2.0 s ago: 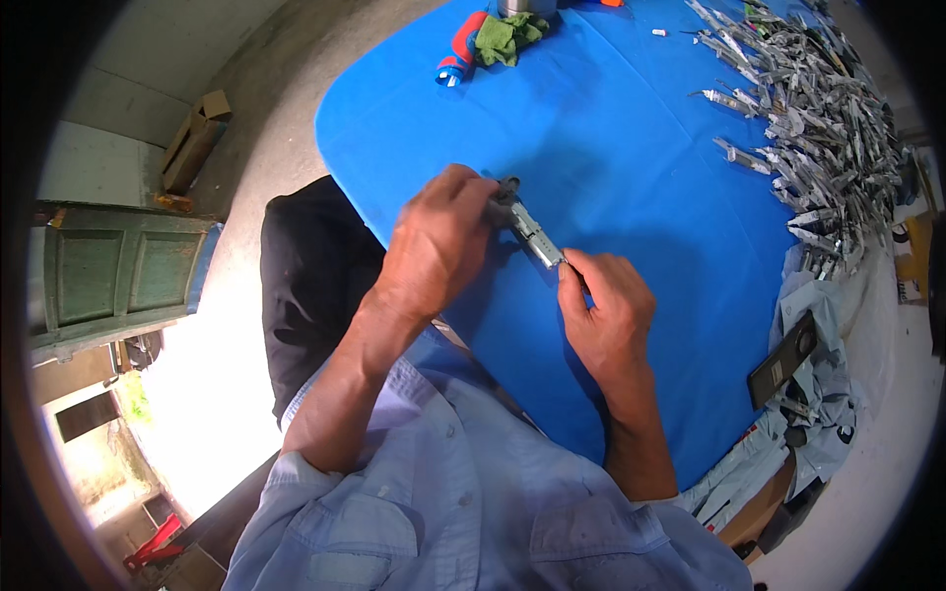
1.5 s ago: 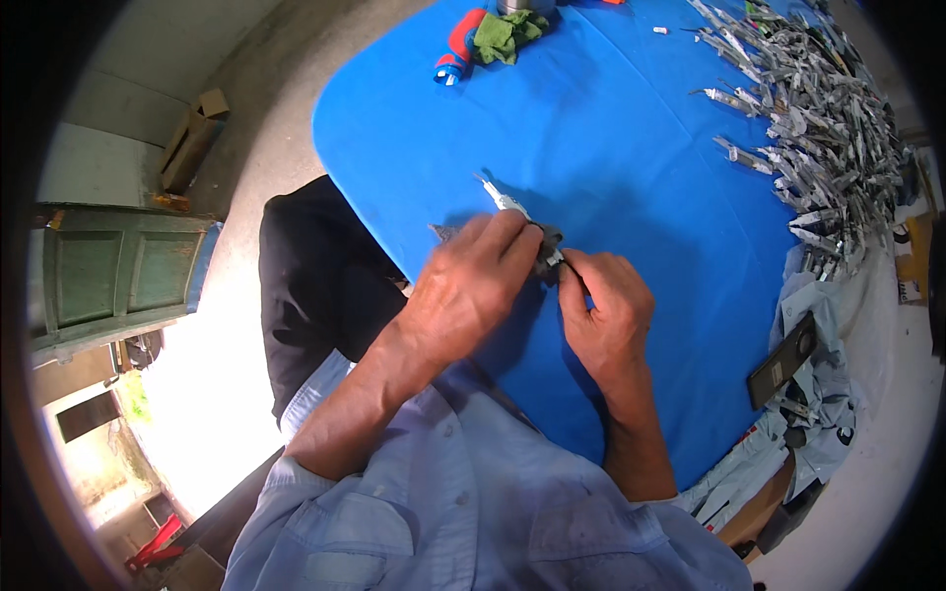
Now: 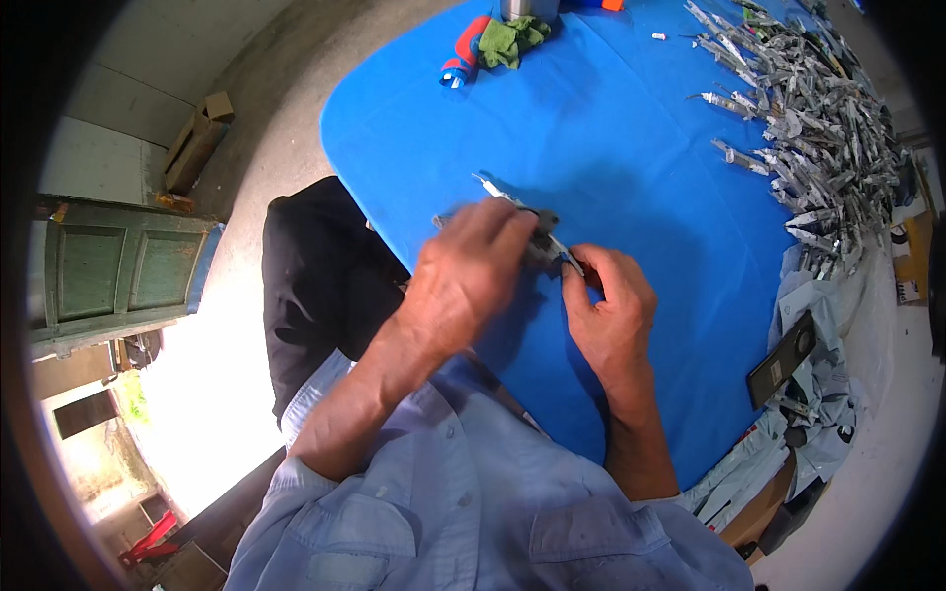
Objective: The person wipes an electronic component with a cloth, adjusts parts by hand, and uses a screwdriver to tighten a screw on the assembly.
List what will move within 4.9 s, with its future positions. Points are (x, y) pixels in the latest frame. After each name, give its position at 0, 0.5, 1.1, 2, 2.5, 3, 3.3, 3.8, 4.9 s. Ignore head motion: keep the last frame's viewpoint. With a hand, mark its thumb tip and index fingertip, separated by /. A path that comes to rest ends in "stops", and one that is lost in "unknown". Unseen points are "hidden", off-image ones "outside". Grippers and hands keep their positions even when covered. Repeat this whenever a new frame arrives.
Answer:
slim silver electronic component: (528, 216) (534, 227) (520, 215) (533, 229) (518, 213) (532, 230) (526, 218) (522, 214) (537, 235)
gray wiping cloth: (537, 238) (535, 232) (552, 243) (514, 210) (552, 245) (513, 211) (556, 254) (541, 239) (528, 221)
left hand: (503, 261)/(531, 222) (506, 245)/(529, 218) (530, 271)/(553, 239) (483, 232)/(506, 194) (525, 272)/(548, 240) (485, 232)/(507, 197) (526, 279)/(548, 245) (509, 256)/(530, 229) (502, 240)/(517, 213)

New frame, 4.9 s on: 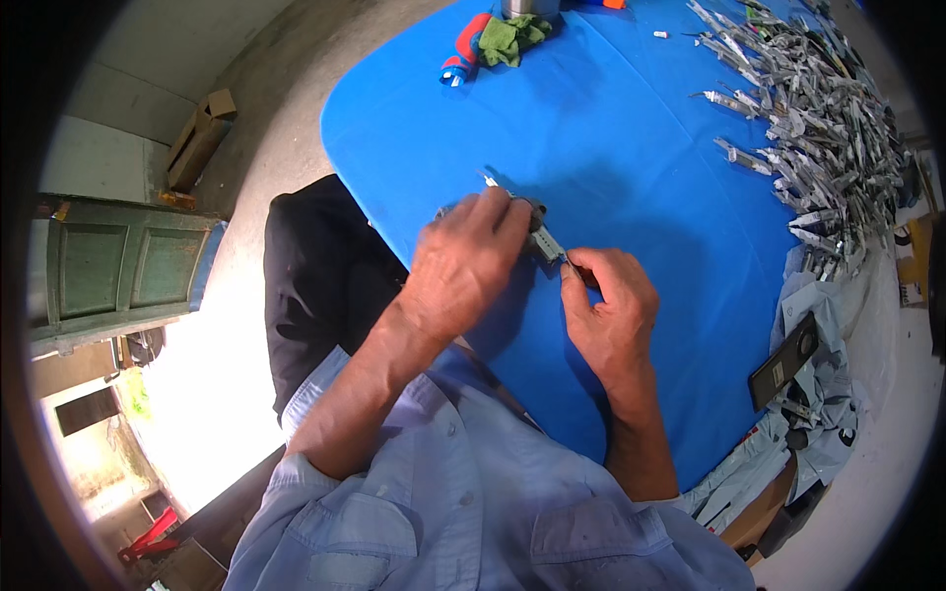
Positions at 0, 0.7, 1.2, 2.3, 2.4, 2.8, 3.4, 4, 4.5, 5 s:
gray wiping cloth: (529, 219) (501, 204) (483, 173) (505, 202) (491, 188) (481, 218) (490, 202) (518, 208) (560, 258) (565, 266)
left hand: (503, 238)/(519, 211) (472, 215)/(491, 183) (455, 186)/(471, 161) (469, 211)/(491, 183) (458, 200)/(479, 174) (462, 226)/(481, 191) (481, 218)/(487, 187) (494, 223)/(514, 192) (527, 269)/(551, 239) (519, 278)/(551, 240)

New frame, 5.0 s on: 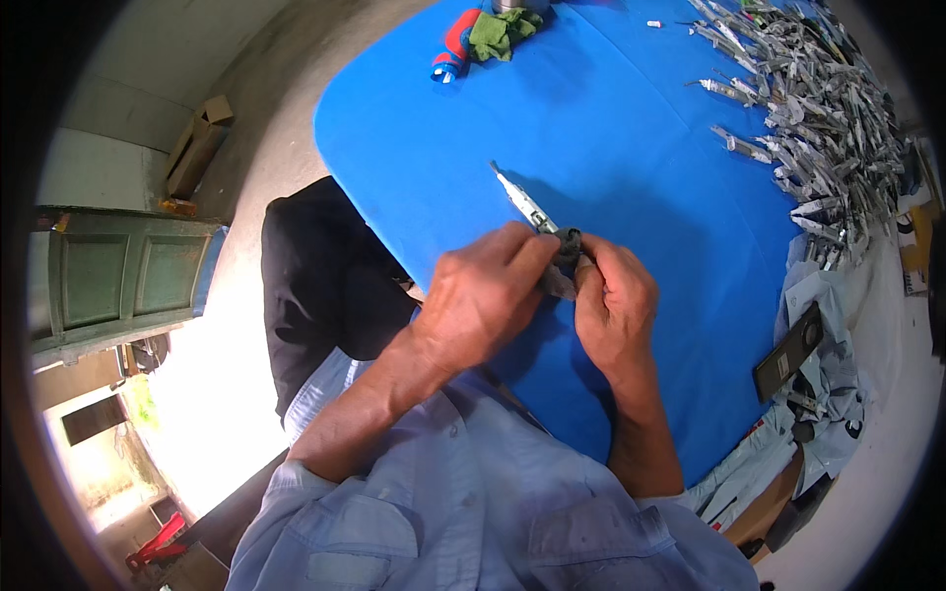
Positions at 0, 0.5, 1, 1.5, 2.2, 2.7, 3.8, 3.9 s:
gray wiping cloth: (562, 260) (518, 221) (506, 214) (535, 248) (502, 237) (543, 257) (468, 237) (467, 236)
left hand: (516, 274)/(546, 234) (495, 236)/(513, 201) (491, 227)/(500, 194) (503, 264)/(522, 223) (483, 242)/(491, 210) (511, 276)/(531, 239) (446, 230)/(449, 200) (445, 230)/(448, 199)
right hand: (583, 257)/(575, 242) (585, 257)/(575, 243) (590, 254)/(579, 241) (592, 262)/(567, 247) (595, 259)/(573, 249) (598, 261)/(573, 251) (606, 255)/(584, 243) (609, 254)/(587, 243)

